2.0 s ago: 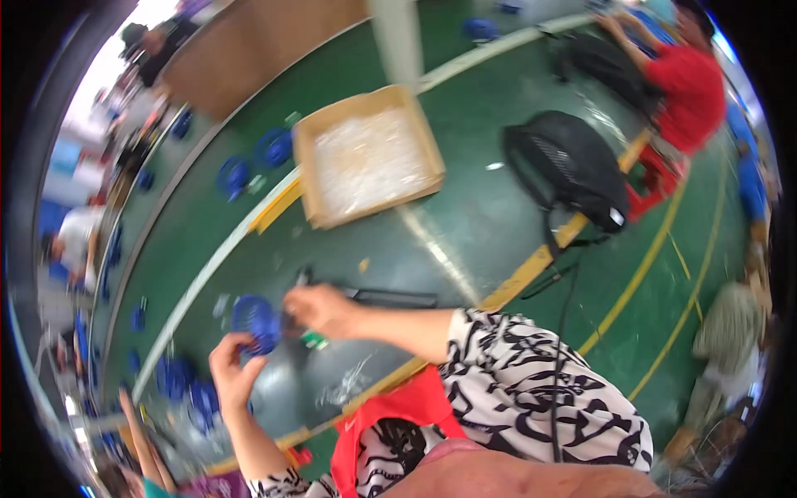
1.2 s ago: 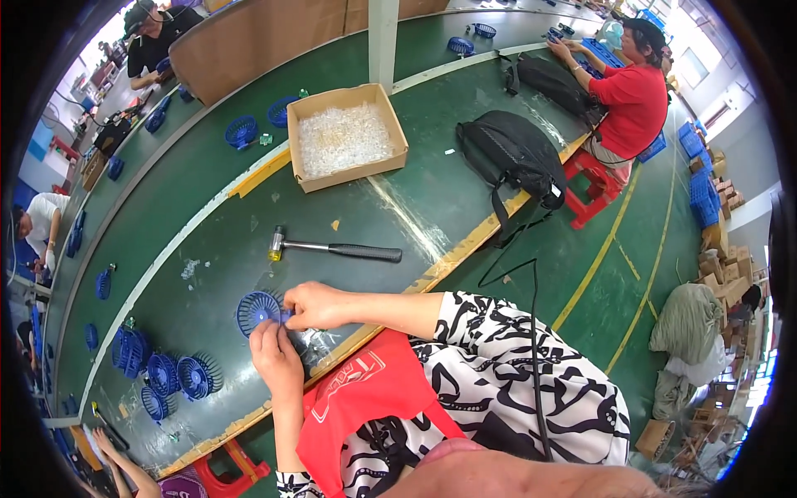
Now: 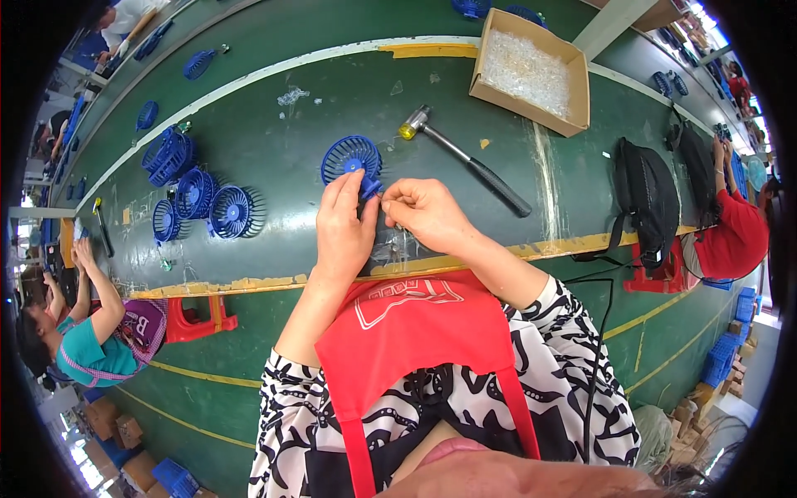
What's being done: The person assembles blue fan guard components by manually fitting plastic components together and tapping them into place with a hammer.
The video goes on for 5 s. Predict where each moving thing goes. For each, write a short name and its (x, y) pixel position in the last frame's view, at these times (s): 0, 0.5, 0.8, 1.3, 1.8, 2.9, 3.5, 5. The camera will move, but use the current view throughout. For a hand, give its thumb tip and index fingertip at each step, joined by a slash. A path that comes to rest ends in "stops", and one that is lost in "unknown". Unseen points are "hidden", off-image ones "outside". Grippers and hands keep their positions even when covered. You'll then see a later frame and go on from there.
hammer with yellow tip: (464, 157) (464, 157) (464, 157) (434, 135) (415, 160) (462, 164) stops
blue fan guard: (351, 166) (370, 180) (372, 221) (379, 218) (357, 193) (371, 195) (379, 188) (401, 194)
left hand: (372, 199)/(360, 172) (376, 191)/(371, 174) (368, 189)/(372, 189) (385, 176)/(387, 185) (387, 215)/(334, 170) (389, 213)/(349, 165) (304, 99)/(303, 95) (366, 175)/(370, 168)
right hand: (386, 206)/(382, 209) (396, 193)/(392, 186) (404, 193)/(401, 188) (423, 171)/(426, 161) (431, 175)/(435, 158) (388, 173)/(388, 177) (385, 171)/(380, 176) (383, 172)/(380, 175)

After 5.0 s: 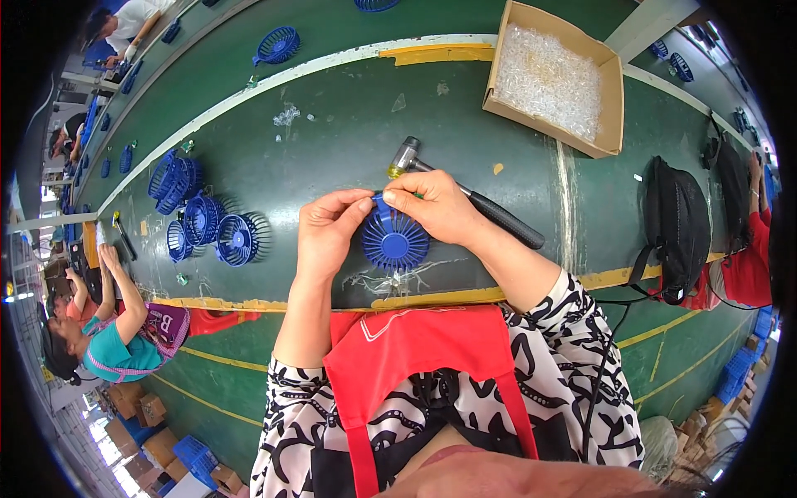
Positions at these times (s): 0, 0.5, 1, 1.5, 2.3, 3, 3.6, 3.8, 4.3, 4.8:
blue fan guard: (395, 239) (352, 188) (412, 2) (470, 16) (470, 16) (470, 16) (470, 16) (470, 16) hidden hidden
blue fan guard: (376, 4) (376, 4) (376, 4) outside (316, 197) (328, 253) (319, 246) (311, 243) (317, 239) (316, 238)
left hand: (367, 203)/(371, 194) (338, 161)/(342, 162) (384, 25)/(379, 8) (460, 5)/outside (301, 187)/(318, 168) (349, 266)/(343, 251) (360, 249)/(345, 227) (354, 245)/(330, 217) (356, 241)/(336, 213) (357, 241)/(342, 218)
right hand: (385, 199)/(383, 200) (382, 192)/(383, 185) (365, 222)/(368, 216) (368, 231)/(369, 227) (387, 185)/(377, 178) (397, 184)/(391, 178) (373, 248)/(377, 244) stops

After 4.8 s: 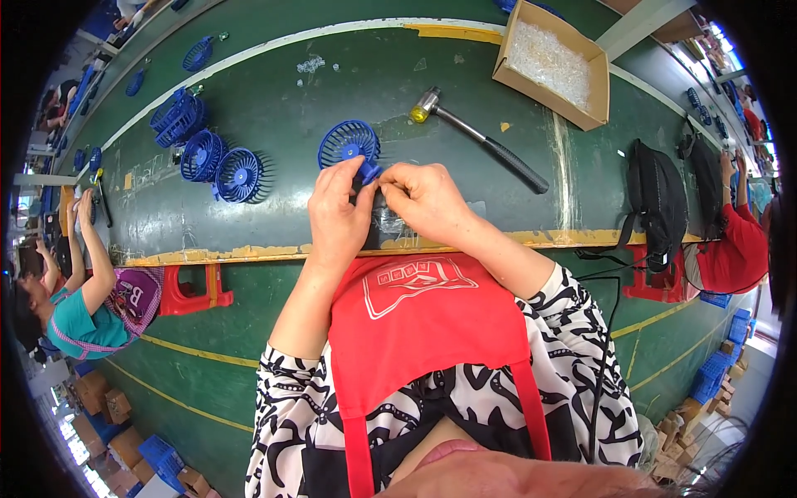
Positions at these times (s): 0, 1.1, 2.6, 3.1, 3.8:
hammer with yellow tip: (479, 137) (479, 137) (468, 134) (437, 151) (431, 152)
blue fan guard: (349, 149) (382, 223) (378, 173) (376, 167) hidden
left hand: (369, 185)/(360, 156) (382, 186)/(388, 190) (400, 189)/(355, 142) (401, 192)/(346, 131) unknown
right hand: (388, 187)/(384, 186) (406, 182)/(404, 178) (476, 144)/(483, 140) (449, 166)/(453, 150) (439, 166)/(434, 145)

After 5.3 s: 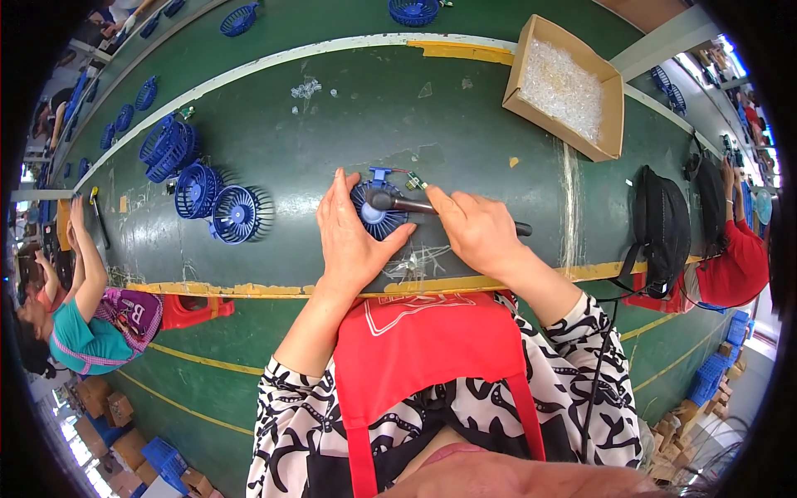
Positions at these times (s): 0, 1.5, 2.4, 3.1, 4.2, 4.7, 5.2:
hammer with yellow tip: (433, 209) (496, 180) stops
blue fan guard: (380, 212) (400, 271) (397, 204) (405, 199) (451, 201) (459, 205) (441, 187)
left hand: (400, 228)/(340, 171) (387, 218)/(391, 216) (296, 149)/(288, 144) (314, 97)/(312, 94) (375, 169)/(377, 157) (392, 179)/(393, 165) (402, 163)/(402, 158)
right hand: (445, 217)/(435, 191) (411, 218)/(409, 212) (409, 173)/(413, 173) (409, 177)/(412, 178) (419, 162)/(412, 169) (415, 166)/(412, 174) (418, 162)/(411, 162)

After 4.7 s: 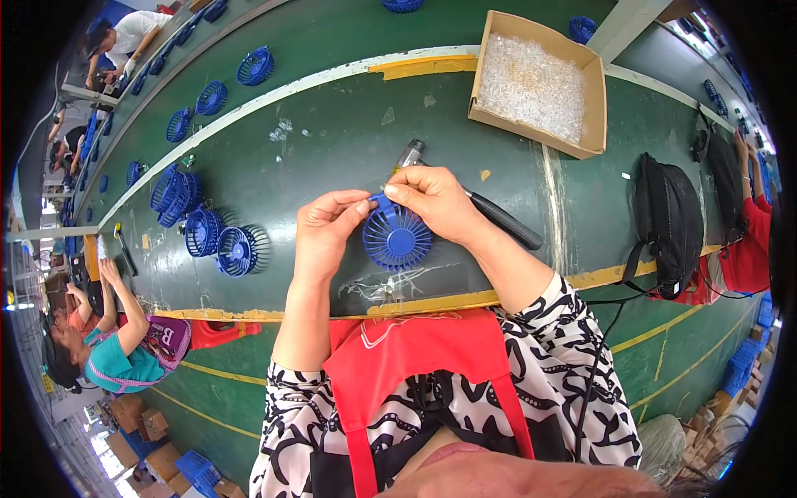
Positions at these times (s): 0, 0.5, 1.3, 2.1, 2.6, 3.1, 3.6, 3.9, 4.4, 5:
blue fan guard: (396, 237) (378, 222) outside stops
blue fan guard: (402, 4) (402, 4) outside (312, 2) (215, 86) (170, 114) (172, 191) (350, 260) (638, 227) (646, 189)
blue fan guard: (179, 126) (179, 126) (179, 126) (179, 126) (231, 95) (194, 125) (210, 179) stops
blue fan guard: (582, 29) (582, 29) (582, 29) (582, 29) (582, 29) (582, 29) (582, 29) (582, 29) (582, 29) (703, 71)
left hand: (366, 206)/(366, 193) (374, 190)/(376, 184) (456, 24)/outside (321, 44)/(304, 35) (231, 103)/(212, 109) (186, 134)/(171, 139) (163, 205)/(175, 206) (301, 226)/(304, 221) (584, 223)/(590, 214) (570, 252)/(577, 230)
right hand: (386, 192)/(386, 198) (388, 188)/(385, 187) (361, 262)/(364, 255) (378, 248)/(371, 246) (365, 245)/(362, 244) (352, 244)/(354, 243) (359, 226)/(356, 228) (387, 211)/(384, 206) (686, 118)/(681, 116) (677, 92)/(685, 85)

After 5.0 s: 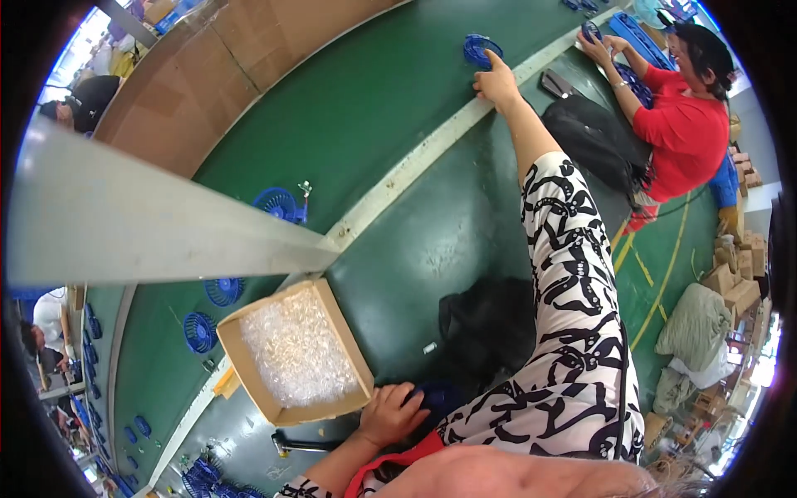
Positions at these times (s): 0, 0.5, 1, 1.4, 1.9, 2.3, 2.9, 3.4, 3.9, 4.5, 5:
blue fan guard: (430, 398) (447, 387) (418, 438) (342, 481) (362, 490) (295, 477) (296, 471) (294, 478) (302, 482) outside outside
blue fan guard: (482, 50) (507, 42) (275, 489) (244, 482) (235, 477) stops
left hand: (425, 412)/(421, 394) (435, 399)/(430, 382) (402, 436)/(409, 431) (331, 483)/(329, 478) outside/(337, 497) (291, 483)/(285, 479) (321, 481)/(311, 485) (320, 482)/(302, 484) (324, 483)/(306, 484) outside/(325, 495) (327, 492)/(333, 490)
right hand: (478, 76)/(484, 52) (524, 59)/(516, 60) (321, 436)/(329, 430) (262, 482)/(258, 471) (327, 465)/(327, 458) (336, 461)/(334, 455) (332, 480)/(329, 472) (330, 483)/(333, 480) (334, 490)/(336, 486) outside/(335, 497) (344, 496)/(343, 493)

